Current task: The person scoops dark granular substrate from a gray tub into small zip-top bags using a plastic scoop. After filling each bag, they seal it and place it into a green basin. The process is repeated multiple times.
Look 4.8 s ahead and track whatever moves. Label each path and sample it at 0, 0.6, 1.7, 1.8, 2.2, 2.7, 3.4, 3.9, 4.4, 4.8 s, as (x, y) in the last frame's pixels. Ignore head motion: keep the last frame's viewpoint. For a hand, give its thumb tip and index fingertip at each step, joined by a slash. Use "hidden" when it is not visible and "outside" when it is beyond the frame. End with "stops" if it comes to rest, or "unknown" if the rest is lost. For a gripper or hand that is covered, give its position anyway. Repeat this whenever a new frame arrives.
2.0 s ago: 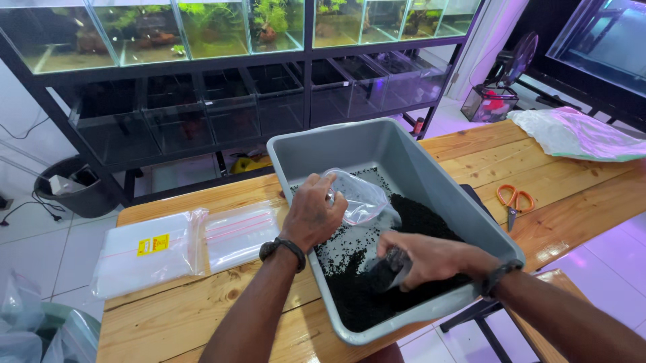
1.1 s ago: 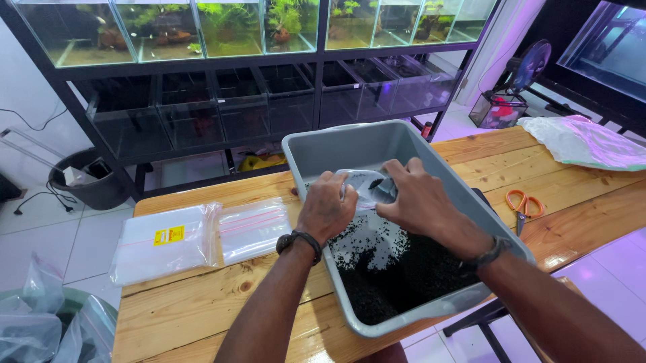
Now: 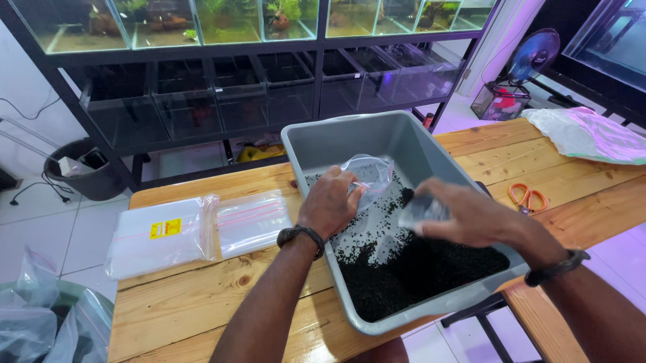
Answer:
clear plastic scoop cup: (421, 213) (374, 273) (395, 159) (395, 158) (415, 146) (389, 225) (386, 248) (413, 160) (398, 159) (412, 133)
right hand: (417, 230)/(416, 197) (393, 285)/(366, 273) (384, 178)/(392, 152) (382, 179)/(391, 149) (432, 175)/(420, 126) (414, 231)/(389, 212) (400, 283)/(374, 244) (412, 178)/(418, 147) (383, 154)/(404, 145) (383, 144)/(421, 124)

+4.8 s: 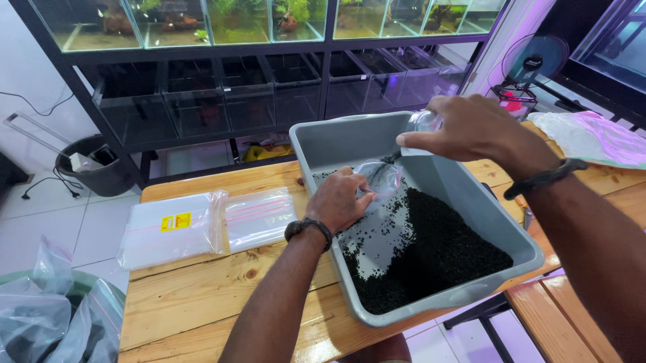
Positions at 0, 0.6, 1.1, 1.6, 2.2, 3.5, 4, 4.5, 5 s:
clear plastic scoop cup: (421, 133) (411, 227) (386, 277) (431, 188) (403, 166) (367, 260) (389, 254) (410, 174) (411, 160)
right hand: (392, 143)/(429, 125) (436, 237)/(410, 217) (388, 282)/(374, 280) (425, 228)/(419, 170) (390, 162)/(407, 158) (373, 257)/(348, 255) (403, 278)/(380, 246) (409, 180)/(413, 163) (397, 152)/(421, 151)

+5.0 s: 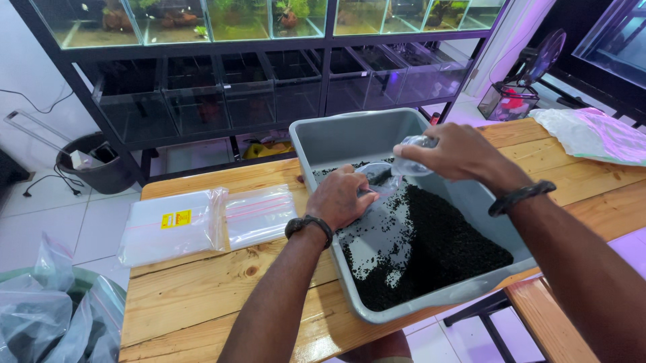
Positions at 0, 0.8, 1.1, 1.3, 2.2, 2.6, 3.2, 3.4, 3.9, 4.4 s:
clear plastic scoop cup: (413, 156) (409, 229) (382, 283) (381, 280) (401, 175) (403, 166) (429, 182) (401, 236) (376, 277) (417, 188)
right hand: (399, 149)/(423, 147) (434, 238)/(408, 219) (390, 288)/(372, 281) (398, 280)/(382, 281) (396, 179)/(404, 168) (391, 160)/(412, 160) (429, 191)/(431, 158) (421, 252)/(393, 223) (393, 294)/(371, 276) (417, 207)/(408, 171)

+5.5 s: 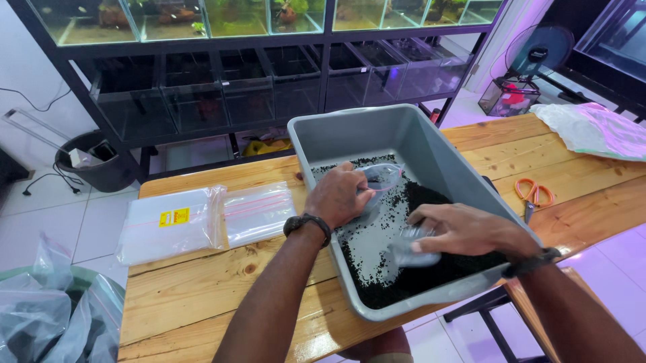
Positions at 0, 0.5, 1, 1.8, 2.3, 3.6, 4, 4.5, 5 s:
clear plastic scoop cup: (414, 248) (424, 263) stops
clear zip-top bag with substrate: (378, 188) (374, 188) (389, 213) (389, 160) (349, 196) (221, 321) (216, 328) (220, 339) (219, 332)
left hand: (371, 192)/(365, 191) (365, 182)/(364, 185) (372, 188)/(367, 189) (360, 101)/(363, 72) (295, 145)/(292, 132) (206, 296)/(197, 277) (210, 295)/(210, 286) (220, 307)/(222, 301) (134, 334)/(134, 330)
right hand: (417, 246)/(409, 226) (399, 174)/(397, 170) (423, 188)/(422, 161) (449, 115)/(449, 121) (407, 142)/(412, 165) (253, 276)/(244, 277) (228, 296)/(232, 276) (226, 307)/(225, 300) (250, 303)/(245, 297)

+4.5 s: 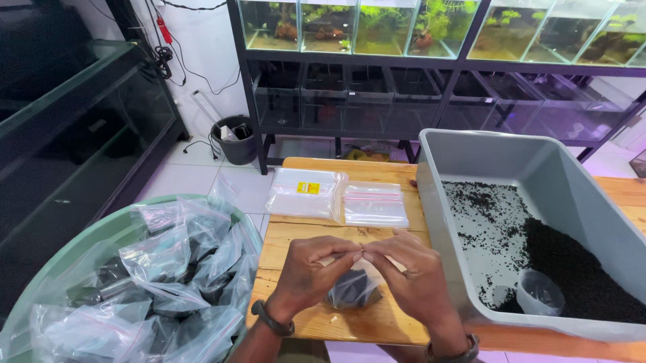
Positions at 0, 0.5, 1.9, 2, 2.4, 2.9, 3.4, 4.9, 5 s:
clear zip-top bag with substrate: (354, 279) (353, 274) (355, 263) (353, 265) (353, 265) (339, 269) (161, 259) (80, 285) (80, 284)
left hand: (360, 256)/(361, 252) (301, 252)/(302, 249) (346, 274)/(339, 252) (346, 271)/(348, 271) (350, 274)/(346, 268) (318, 275)/(324, 280) (131, 275)/(147, 283) (60, 279)/(42, 277) (62, 281)/(24, 268)
right hand: (364, 257)/(364, 252) (380, 262)/(378, 255) (358, 275)/(360, 260) (359, 275)/(356, 276) (363, 275)/(358, 274) (358, 272)/(353, 274) (189, 258)/(191, 276) (114, 279)/(114, 279) (116, 278)/(121, 276)

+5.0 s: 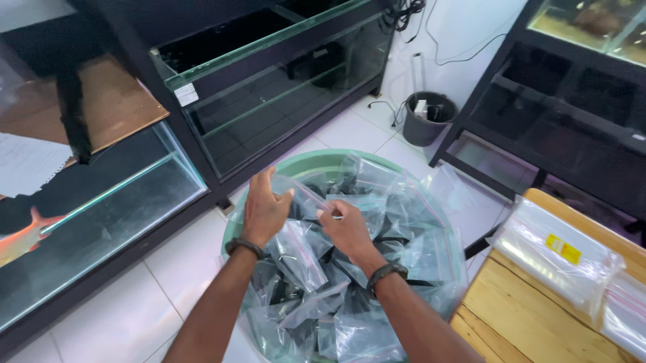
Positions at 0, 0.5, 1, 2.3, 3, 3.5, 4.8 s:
left hand: (291, 194)/(275, 168) (425, 236)/(417, 211) (608, 347)/(604, 325) outside outside outside outside
right hand: (321, 214)/(322, 213) (430, 224)/(429, 217) (614, 335)/(620, 327) outside outside outside outside

